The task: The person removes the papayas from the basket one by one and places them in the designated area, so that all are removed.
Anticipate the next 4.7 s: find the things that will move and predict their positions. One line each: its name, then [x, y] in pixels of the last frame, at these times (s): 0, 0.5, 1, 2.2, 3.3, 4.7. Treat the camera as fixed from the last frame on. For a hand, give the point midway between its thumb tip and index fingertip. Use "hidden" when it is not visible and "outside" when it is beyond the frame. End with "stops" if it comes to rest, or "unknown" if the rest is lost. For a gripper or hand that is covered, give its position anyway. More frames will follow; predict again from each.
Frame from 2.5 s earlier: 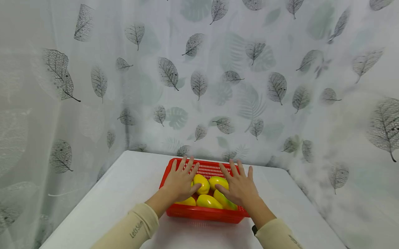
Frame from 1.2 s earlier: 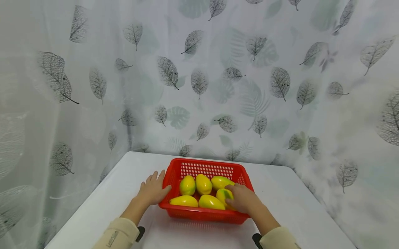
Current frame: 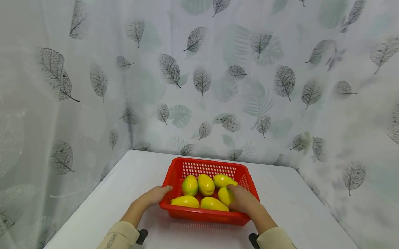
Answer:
yellow-green papaya: [226, 196] [231, 185] [258, 168] [260, 193] stops
right hand: [230, 199] [234, 184] [263, 168] [267, 194] [250, 170] [212, 205]

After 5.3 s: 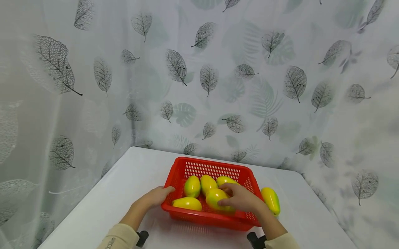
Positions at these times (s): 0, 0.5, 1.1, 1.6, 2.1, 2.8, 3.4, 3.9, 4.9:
yellow-green papaya: [219, 201] [231, 187] [263, 174] [287, 184] [291, 197] [290, 204] [289, 205] stops
right hand: [219, 197] [233, 182] [267, 168] [293, 179] [298, 193] [296, 201] [295, 202] [295, 204] [281, 181]

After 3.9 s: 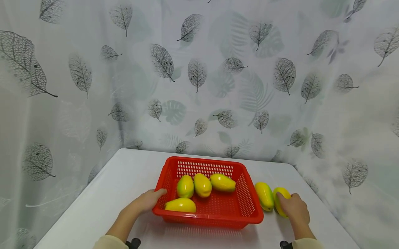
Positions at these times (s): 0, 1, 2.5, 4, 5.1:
yellow-green papaya: [181, 205] [181, 205] [181, 205] [180, 205] [217, 176]
right hand: [289, 198] [274, 176] [191, 194] [186, 205] [222, 175]

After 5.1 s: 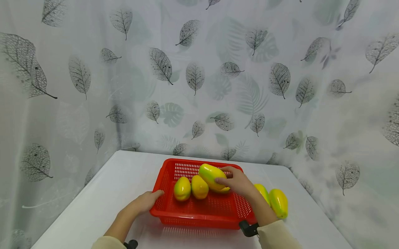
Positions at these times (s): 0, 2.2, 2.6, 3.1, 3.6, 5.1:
yellow-green papaya: [214, 177] hidden [302, 206] [299, 205] stops

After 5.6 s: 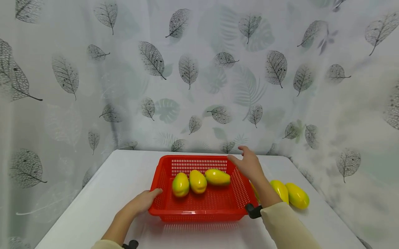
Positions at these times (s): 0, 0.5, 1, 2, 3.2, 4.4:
yellow-green papaya: [218, 177] [218, 177] [217, 177] [215, 178] [218, 173] [236, 162]
right hand: [236, 152] [225, 160] [219, 168] [216, 178] [218, 172] [235, 160]

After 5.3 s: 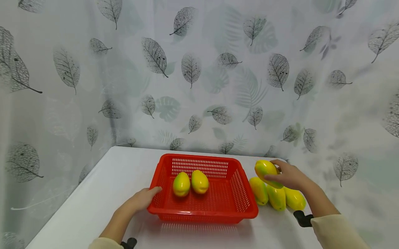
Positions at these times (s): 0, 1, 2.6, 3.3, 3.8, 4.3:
yellow-green papaya: [269, 174] [304, 204] [313, 226] stops
right hand: [269, 171] [303, 200] [314, 219] [307, 209] [294, 196] [275, 183]

